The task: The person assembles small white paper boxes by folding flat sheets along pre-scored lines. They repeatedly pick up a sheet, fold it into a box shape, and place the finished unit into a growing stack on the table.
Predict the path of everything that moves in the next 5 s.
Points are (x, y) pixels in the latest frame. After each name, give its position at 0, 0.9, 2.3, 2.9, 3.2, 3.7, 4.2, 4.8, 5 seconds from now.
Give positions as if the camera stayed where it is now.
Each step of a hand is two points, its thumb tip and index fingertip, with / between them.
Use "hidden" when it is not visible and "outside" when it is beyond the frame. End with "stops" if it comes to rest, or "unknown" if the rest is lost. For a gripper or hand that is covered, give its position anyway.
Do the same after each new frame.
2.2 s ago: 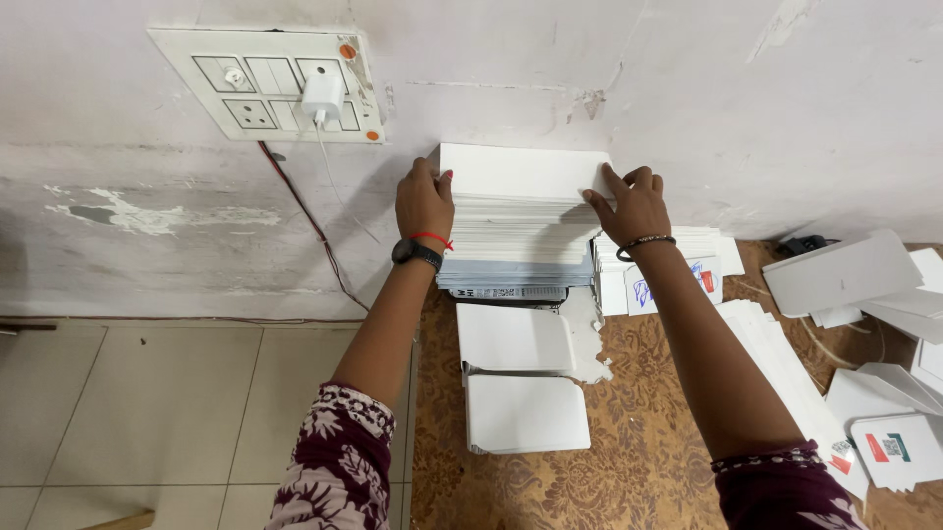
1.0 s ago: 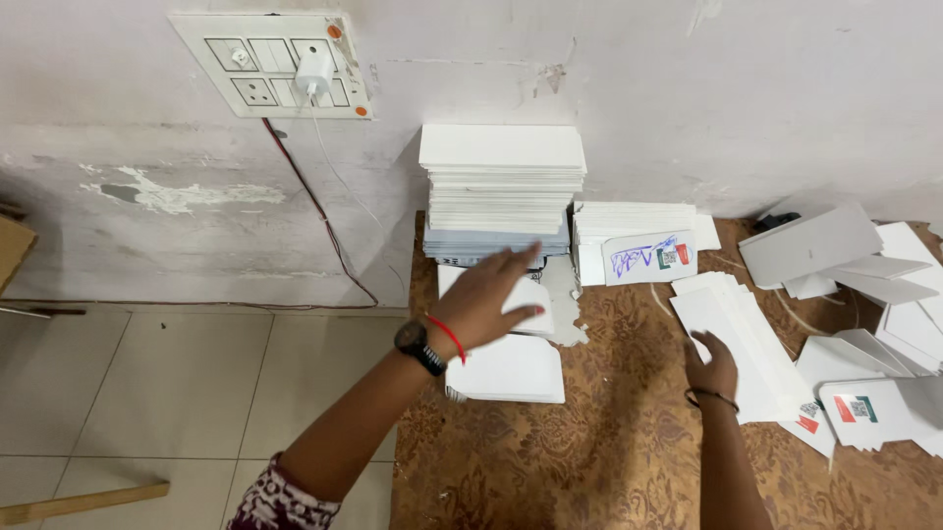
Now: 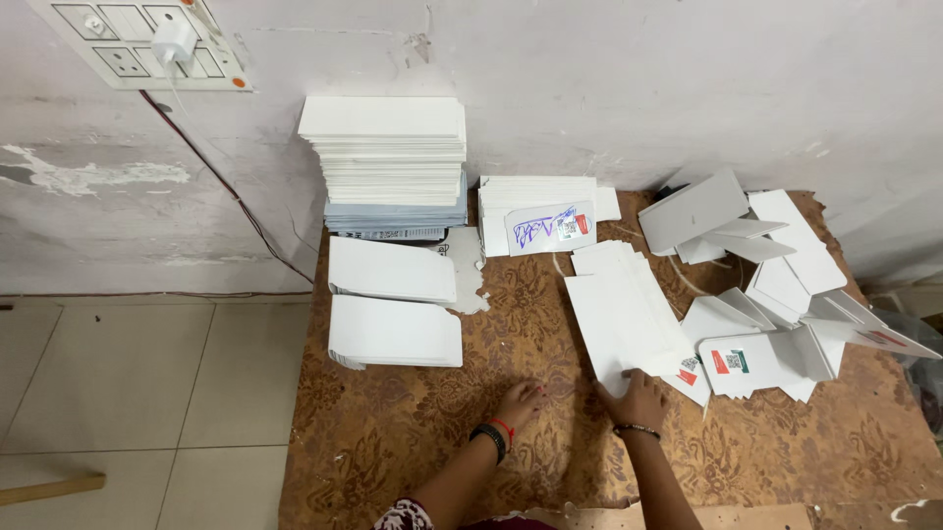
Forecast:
bundle of flat white sheets: (607, 333) (536, 387) (531, 393) (543, 387) (542, 389) (526, 389) (525, 394) (554, 372) (552, 375)
left hand: (543, 386)/(546, 383) (539, 396)/(535, 387) (539, 396)/(524, 376) (521, 389)/(513, 377) (520, 391)/(511, 377) (527, 394)/(506, 372) (522, 393)/(510, 377) (545, 377)/(543, 360) (543, 382)/(540, 361)
right hand: (596, 386)/(627, 375) (603, 352)/(638, 324) (599, 363)/(628, 335) (607, 374)/(633, 360) (605, 385)/(632, 371) (548, 419)/(571, 391) (538, 415)/(555, 386) (561, 378)/(563, 355) (559, 382)/(559, 364)

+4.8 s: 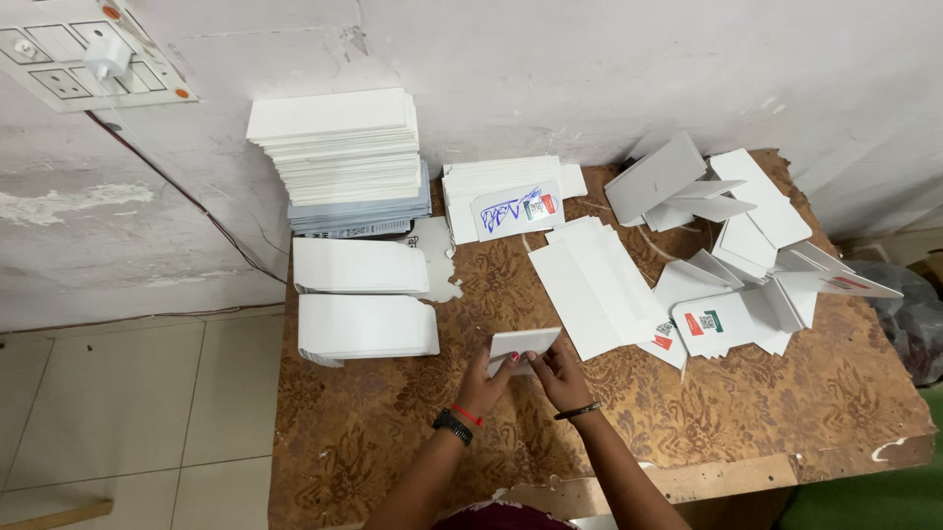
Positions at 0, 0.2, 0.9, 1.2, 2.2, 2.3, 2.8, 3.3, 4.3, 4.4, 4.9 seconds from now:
bundle of flat white sheets: (523, 350) (521, 354) (523, 362) (492, 345) (348, 144) (329, 110) stops
bundle of flat white sheets: hidden hidden hidden hidden hidden hidden hidden hidden (568, 311) (566, 309) (533, 342)
left hand: (515, 356)/(512, 339) (512, 361)/(509, 341) (507, 372)/(506, 358) (484, 358)/(490, 352) (268, 164)/(272, 172) (253, 135)/(256, 145) (253, 128)/(229, 127) (269, 134)/(221, 133) (548, 349)/(544, 340) (547, 350)/(542, 344) (543, 354)/(540, 354)
right hand: (530, 355)/(531, 333) (529, 359)/(528, 342) (532, 389)/(531, 380) (532, 382)/(532, 383) (433, 157)/(443, 144) (413, 127)/(433, 101) (384, 114)/(416, 91) (434, 150)/(465, 122) (562, 358)/(604, 321) (561, 357)/(602, 320) (554, 390)/(573, 358)

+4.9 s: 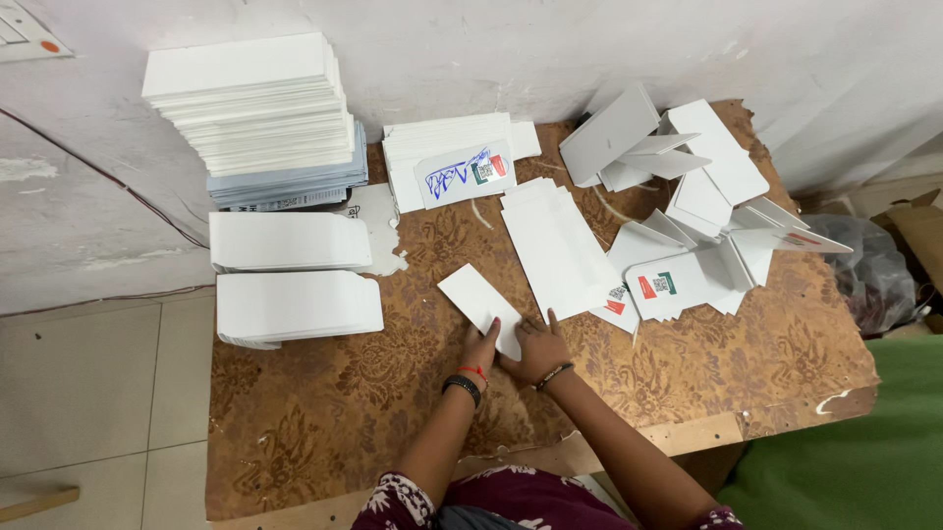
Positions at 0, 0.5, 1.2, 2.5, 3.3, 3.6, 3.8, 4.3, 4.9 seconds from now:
bundle of flat white sheets: (483, 309) (497, 329) (488, 328) (490, 324) (495, 315) (504, 315) (538, 301) (512, 320) (426, 293)
left hand: (494, 321)/(494, 321) (490, 322)/(489, 314) (488, 326)/(483, 316) (488, 327)/(481, 317) (484, 320)/(475, 323) (507, 328)/(500, 314) (519, 329)/(514, 299) (498, 336)/(489, 306) (419, 304)/(420, 289)
right hand: (502, 357)/(524, 323) (538, 305)/(563, 270) (512, 337)/(527, 310) (540, 301)/(556, 270) (516, 349)/(532, 329) (536, 343)/(548, 315) (543, 323)/(544, 303) (520, 332)/(518, 313) (501, 324)/(504, 333)

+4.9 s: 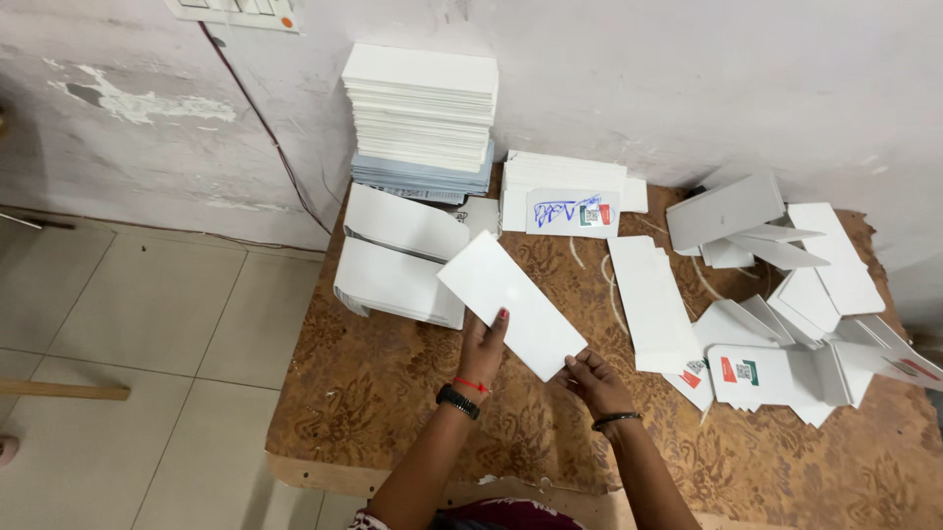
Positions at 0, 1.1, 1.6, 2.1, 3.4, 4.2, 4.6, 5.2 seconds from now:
bundle of flat white sheets: (511, 305) (413, 53) (424, 58) hidden hidden hidden hidden hidden
bundle of flat white sheets: hidden hidden hidden (642, 290) (631, 295) (583, 338) (572, 359) (558, 351)
left hand: (506, 312)/(507, 300) (349, 60)/(323, 54) (422, 103)/(391, 64) (557, 386)/(565, 353) (586, 357)/(574, 356) (569, 343)/(567, 339) (561, 345)/(550, 335) (544, 339)/(541, 350)
right hand: (571, 357)/(570, 367) (485, 65)/(493, 45) (494, 143)/(507, 102) (626, 345)/(667, 329) (617, 359)/(654, 340) (608, 335)/(623, 343) (591, 364)/(587, 371) (597, 348)/(642, 326)

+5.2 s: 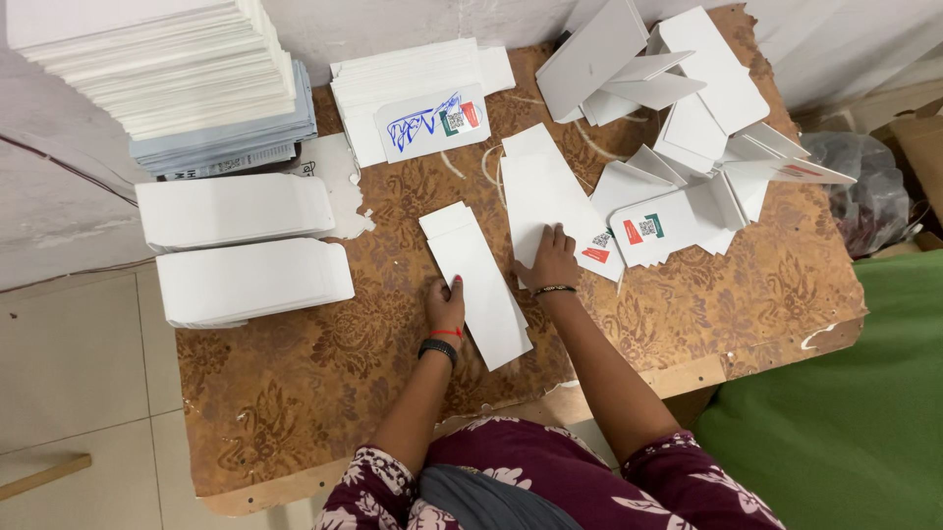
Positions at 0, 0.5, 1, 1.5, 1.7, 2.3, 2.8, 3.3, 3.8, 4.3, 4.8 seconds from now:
bundle of flat white sheets: (476, 286) (486, 279) (498, 281) (496, 282) (501, 254) (497, 263) (499, 268) (358, 210) outside outside outside
thin bundle of flat white sheets: (556, 185) (556, 185) (556, 185) (556, 185) (556, 185) (556, 185) (556, 185) (556, 185) (550, 181) (544, 176) (539, 173)
left hand: (459, 278)/(461, 290) (460, 278)/(459, 283) (479, 283)/(475, 288) (483, 283)/(472, 269) (484, 269)/(456, 252) (477, 277)/(464, 255) (473, 289)/(469, 273) (332, 231)/(338, 212) (120, 30)/(144, 49) outside/(97, 22) (375, 225)/(385, 238)
right hand: (515, 265)/(551, 225) (502, 310)/(518, 265) (529, 263)/(554, 249) (500, 276)/(516, 262) (509, 270)/(516, 249) (500, 277)/(502, 261) (498, 291)/(503, 265) (453, 246)/(455, 243) outside outside (523, 182)/(555, 154)

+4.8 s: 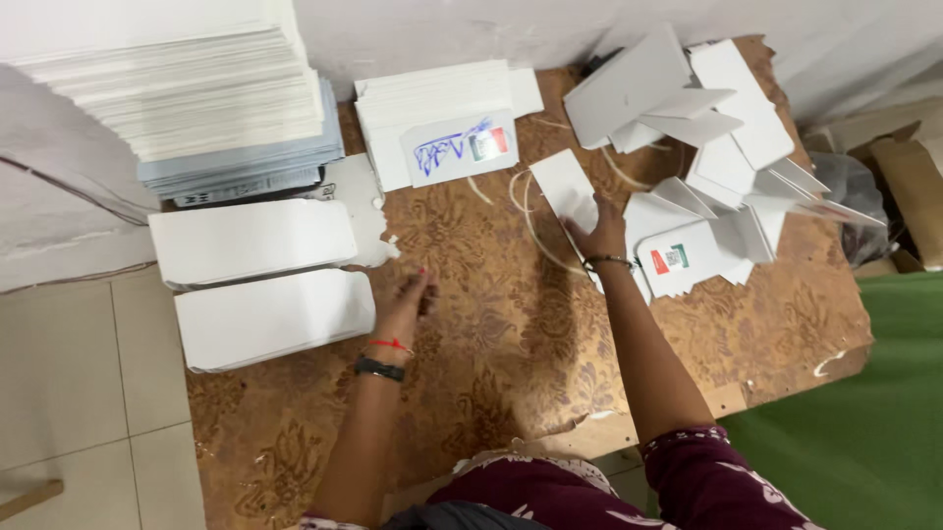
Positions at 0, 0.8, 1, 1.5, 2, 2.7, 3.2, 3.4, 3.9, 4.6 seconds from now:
thin bundle of flat white sheets: (578, 209) (498, 322) (536, 320) (413, 266) outside (180, 4) (180, 4) (180, 4) hidden hidden
folded white card: (722, 169) (722, 169) (722, 169) (722, 169) (722, 169) (722, 169) (722, 169) (721, 165) (641, 215) (452, 303)
bunch of folded white cards with QR codes: (690, 247) (690, 247) (690, 247) (690, 247) (690, 247) (690, 247) (690, 247) (690, 247) (637, 327) (635, 345)
left hand: (426, 269)/(434, 281) (499, 331)/(499, 320) (525, 356)/(526, 343) (426, 320)/(420, 297) (166, 59)/(47, 25) (328, 171)/(277, 116) (520, 378)/(494, 323) (520, 379)/(493, 324) (513, 365)/(491, 320) (452, 346)/(455, 340)
right hand: (564, 220)/(597, 193) (539, 367)/(552, 328) (548, 355)/(547, 342) (508, 325)/(508, 330) outside (635, 166)/(640, 152) (745, 202)/(776, 197) (739, 170)/(763, 180) (651, 257)/(657, 265) (554, 344)/(564, 349)

